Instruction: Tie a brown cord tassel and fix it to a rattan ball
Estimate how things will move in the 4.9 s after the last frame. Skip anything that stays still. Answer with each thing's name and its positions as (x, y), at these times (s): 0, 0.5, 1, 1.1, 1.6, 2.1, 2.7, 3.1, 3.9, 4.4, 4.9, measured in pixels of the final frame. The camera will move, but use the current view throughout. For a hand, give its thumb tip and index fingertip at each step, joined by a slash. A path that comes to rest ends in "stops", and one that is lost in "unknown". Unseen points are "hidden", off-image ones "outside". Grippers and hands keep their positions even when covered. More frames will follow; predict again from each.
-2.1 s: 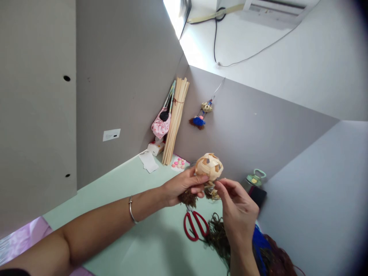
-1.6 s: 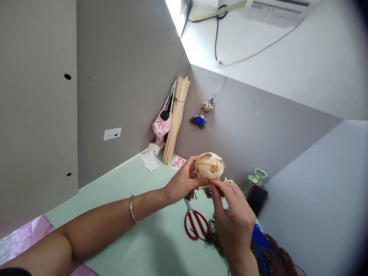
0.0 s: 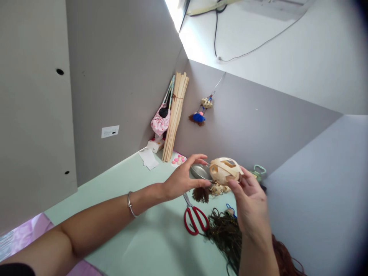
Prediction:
large woven rattan ball: (225, 170) (218, 175) (215, 176) (215, 176) (219, 178) (223, 199) (223, 199) (230, 191) (235, 200) (237, 204) (237, 204)
left hand: (212, 184)/(209, 158) (216, 193)/(215, 160) (215, 193)/(215, 163) (215, 197)/(215, 162) (213, 192)/(214, 164) (208, 180)/(208, 164) (210, 184)/(210, 178) (205, 176)/(206, 171) (170, 180)/(168, 176) (179, 182)/(179, 181) (188, 177)/(189, 176)
right hand: (228, 177)/(234, 166) (220, 182)/(228, 161) (215, 185)/(222, 164) (213, 185)/(222, 165) (219, 186)/(223, 168) (258, 190)/(264, 185) (213, 203)/(217, 189) (231, 194)/(237, 186) (224, 187)/(223, 189) (198, 184)/(194, 186) (248, 174)/(247, 172)

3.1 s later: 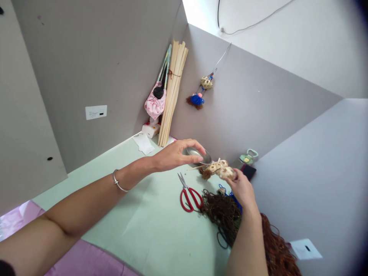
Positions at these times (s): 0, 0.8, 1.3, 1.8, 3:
large woven rattan ball: (227, 173) (229, 181) (230, 184) stops
woven rattan ball with loose ends: hidden hidden hidden (191, 175) (206, 175)
flat rattan strip: hidden hidden hidden (230, 162) (213, 153)
left hand: (205, 160)/(205, 155) (167, 164)/(164, 161) (176, 167)/(176, 165) (185, 162)/(186, 160) (203, 175)/(211, 172)
right hand: (225, 176)/(232, 169) (220, 170)/(219, 172) (194, 167)/(190, 170) (245, 157)/(245, 155) (220, 151)/(217, 152)

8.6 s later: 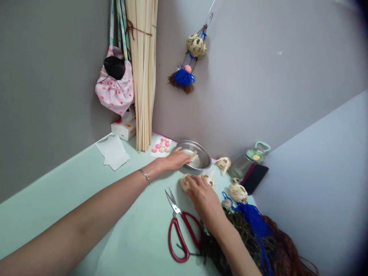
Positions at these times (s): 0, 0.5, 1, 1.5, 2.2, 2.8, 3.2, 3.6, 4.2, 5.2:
woven rattan ball with loose ends: (187, 183) (211, 188) stops
flat rattan strip: (193, 156) (192, 152) (190, 145) (180, 139) (187, 210) (200, 187) (202, 184) (201, 190) (195, 189) (200, 184)
left hand: (192, 161)/(187, 166) (196, 148)/(197, 150) (186, 138)/(192, 142) (179, 134)/(184, 153) (194, 218)/(189, 222) (206, 184)/(203, 194) (208, 181)/(212, 193) (206, 189)/(204, 200) (203, 186)/(200, 190) (210, 176)/(206, 182)
right hand: (191, 189)/(184, 180) (215, 181)/(212, 175) (222, 165)/(218, 161) (219, 180)/(212, 190) (201, 207)/(199, 200) (202, 192)/(203, 168) (206, 187)/(206, 169) (208, 186)/(203, 182) (210, 189)/(204, 189) (202, 185)/(204, 188)

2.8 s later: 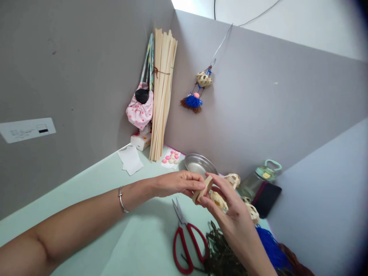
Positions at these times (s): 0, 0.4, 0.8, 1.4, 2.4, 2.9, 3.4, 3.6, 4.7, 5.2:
flat rattan strip: (203, 190) (205, 189) (203, 193) (199, 193) (203, 189) (203, 181) (205, 185) (202, 193) (213, 186) (210, 182)
left hand: (208, 186)/(205, 196) (209, 185)/(214, 198) (207, 190)/(206, 202) (206, 191)/(203, 195) (210, 181)/(208, 188) (210, 180)/(206, 183) (208, 189)/(207, 170) (205, 192)/(209, 193) (206, 193)/(204, 197) (210, 180)/(209, 186)
right hand: (204, 195)/(207, 175) (209, 192)/(209, 176) (210, 190)/(207, 188) (211, 193)/(206, 192) (205, 189)/(207, 194) (206, 190)/(204, 192) (209, 190)/(211, 189) (212, 190)/(209, 191) (214, 192)/(215, 175) (206, 190)/(215, 169)

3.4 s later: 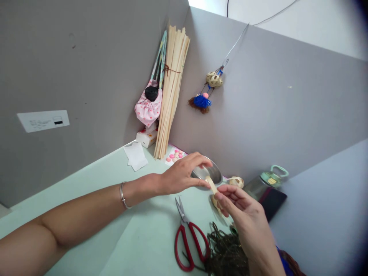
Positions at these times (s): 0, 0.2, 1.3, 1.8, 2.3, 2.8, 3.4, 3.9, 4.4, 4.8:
flat rattan strip: (212, 186) (209, 193) (221, 187) (219, 183) (222, 182) (221, 191) (217, 185) (187, 184) (185, 179) (187, 186)
left hand: (216, 190)/(215, 171) (212, 193)/(216, 194) (213, 194)/(211, 198) (220, 181)/(218, 187) (217, 181)/(216, 186) (221, 198)/(217, 200) (212, 176)/(211, 185) (182, 177)/(185, 181) (176, 172)/(178, 178) (178, 180)/(175, 184)
right hand: (216, 191)/(217, 190) (219, 191)/(215, 192) (221, 193)/(223, 176) (213, 191)/(224, 170) (207, 196)/(229, 167) (226, 191)/(225, 177) (241, 190)/(238, 185) (189, 244)/(186, 222) (195, 228)/(191, 208) (191, 233)/(190, 217)

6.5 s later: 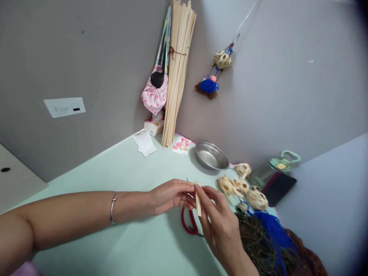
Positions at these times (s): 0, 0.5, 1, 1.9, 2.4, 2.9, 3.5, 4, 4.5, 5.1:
flat rattan strip: (198, 199) (197, 189) (197, 210) (200, 200) (203, 192) (202, 198) (199, 211) (199, 203) (198, 205) (207, 198)
left hand: (199, 189)/(201, 198) (200, 186)/(198, 195) (201, 205)/(205, 201) (199, 203)/(197, 204) (198, 186)/(195, 190) (199, 188)/(202, 199) (201, 203)/(204, 215) (201, 189)/(205, 204) (199, 196)/(197, 209) (198, 183)/(199, 196)
right hand: (203, 206)/(196, 185) (203, 199)/(199, 197) (203, 199)/(207, 216) (203, 201)/(207, 181) (199, 200)/(211, 180) (207, 199)/(206, 182) (213, 201)/(202, 191) (208, 201)/(206, 210) (208, 200)/(209, 188) (198, 204)/(207, 179)

